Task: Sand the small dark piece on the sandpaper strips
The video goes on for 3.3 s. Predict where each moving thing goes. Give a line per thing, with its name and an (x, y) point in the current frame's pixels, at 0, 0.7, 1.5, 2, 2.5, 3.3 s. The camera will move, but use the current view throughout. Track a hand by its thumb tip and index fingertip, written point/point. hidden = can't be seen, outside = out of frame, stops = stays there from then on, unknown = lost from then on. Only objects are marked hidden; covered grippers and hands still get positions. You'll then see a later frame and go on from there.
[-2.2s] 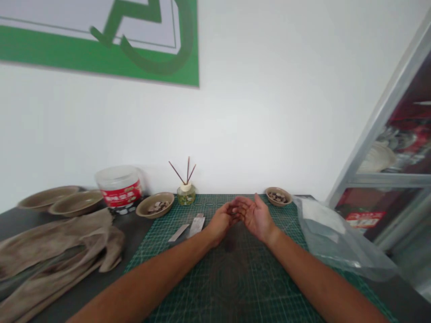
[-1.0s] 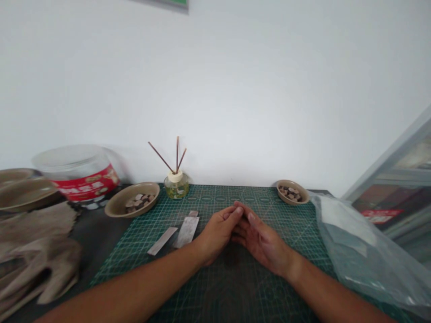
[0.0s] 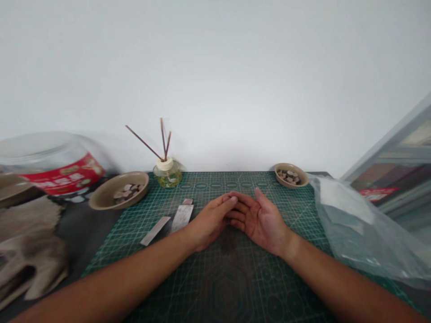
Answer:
left hand: (238, 200)/(241, 203) (210, 181)/(237, 182) (209, 185)/(225, 187) (205, 183)/(218, 185) stops
right hand: (254, 188)/(231, 195) (242, 204)/(235, 197) (236, 220)/(228, 216) (213, 291)/(213, 243) (204, 317)/(203, 258) (198, 293)/(206, 241)

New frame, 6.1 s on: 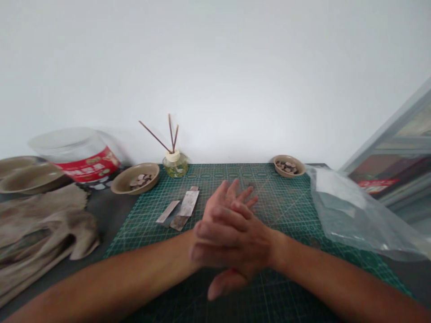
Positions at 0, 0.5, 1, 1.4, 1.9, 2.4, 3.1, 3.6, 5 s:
short grey sandpaper strip: (168, 212) (168, 212) (168, 212) (168, 212) (168, 212) (168, 212) (169, 210) (161, 214) (214, 233)

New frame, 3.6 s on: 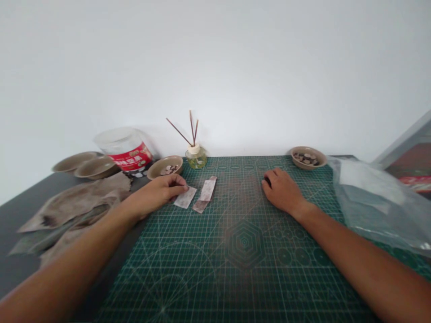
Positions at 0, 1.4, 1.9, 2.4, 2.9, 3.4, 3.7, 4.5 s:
short grey sandpaper strip: (185, 196) (230, 213) stops
left hand: (189, 188)/(185, 190) (242, 207)/(245, 194) (243, 207)/(244, 195) (243, 206)/(246, 195) (242, 206)/(247, 194) (240, 206)/(244, 200) (240, 206)/(243, 200) (229, 188)/(239, 187)
right hand: (264, 181)/(264, 180) (246, 196)/(243, 198) (245, 195)/(243, 197) (246, 196)/(242, 197) (245, 198)/(238, 197) stops

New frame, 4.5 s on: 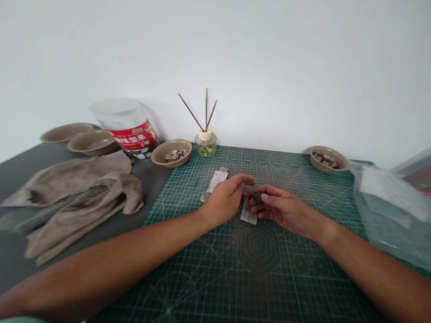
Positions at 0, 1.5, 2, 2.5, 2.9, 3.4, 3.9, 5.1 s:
small dark piece: (257, 198) (257, 206) (256, 204) (255, 208) (255, 205) (257, 213) (255, 207) (254, 211)
left hand: (245, 183)/(254, 182) (253, 215)/(253, 199) (253, 215)/(252, 199) (252, 221)/(256, 202) (253, 220)/(252, 205) stops
right hand: (260, 197)/(251, 193) (262, 211)/(254, 206) (261, 209)/(254, 211) (262, 215)/(254, 217) (260, 212)/(253, 212) (263, 216)/(260, 222) (262, 209)/(258, 213) (262, 215)/(258, 221)

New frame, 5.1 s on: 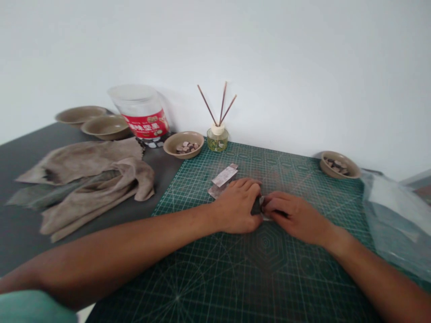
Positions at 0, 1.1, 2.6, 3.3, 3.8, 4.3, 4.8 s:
small dark piece: (263, 209) (266, 211) (265, 204) (263, 208) (267, 198) (271, 209) (266, 215)
right hand: (271, 214)/(266, 219) (271, 215)/(269, 220) (271, 210)/(267, 213) (269, 211)/(266, 214) (273, 205)/(270, 207) (273, 213)/(273, 217) (270, 217)/(269, 222)

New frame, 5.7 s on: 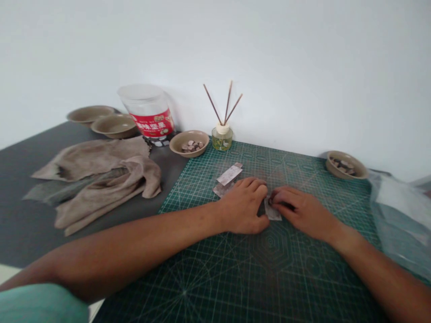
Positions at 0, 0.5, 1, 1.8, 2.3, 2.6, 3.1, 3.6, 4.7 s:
small dark piece: (271, 201) (274, 211) (272, 207) (273, 214) (269, 204) (273, 215) (273, 201) (277, 202) (274, 197)
right hand: (278, 208)/(274, 210) (277, 214)/(276, 219) (278, 211)/(277, 215) (277, 216)/(277, 222) (276, 208)/(274, 211) (277, 217)/(278, 221) (281, 205)/(276, 208) (280, 209)/(278, 212) (279, 205)/(277, 207)

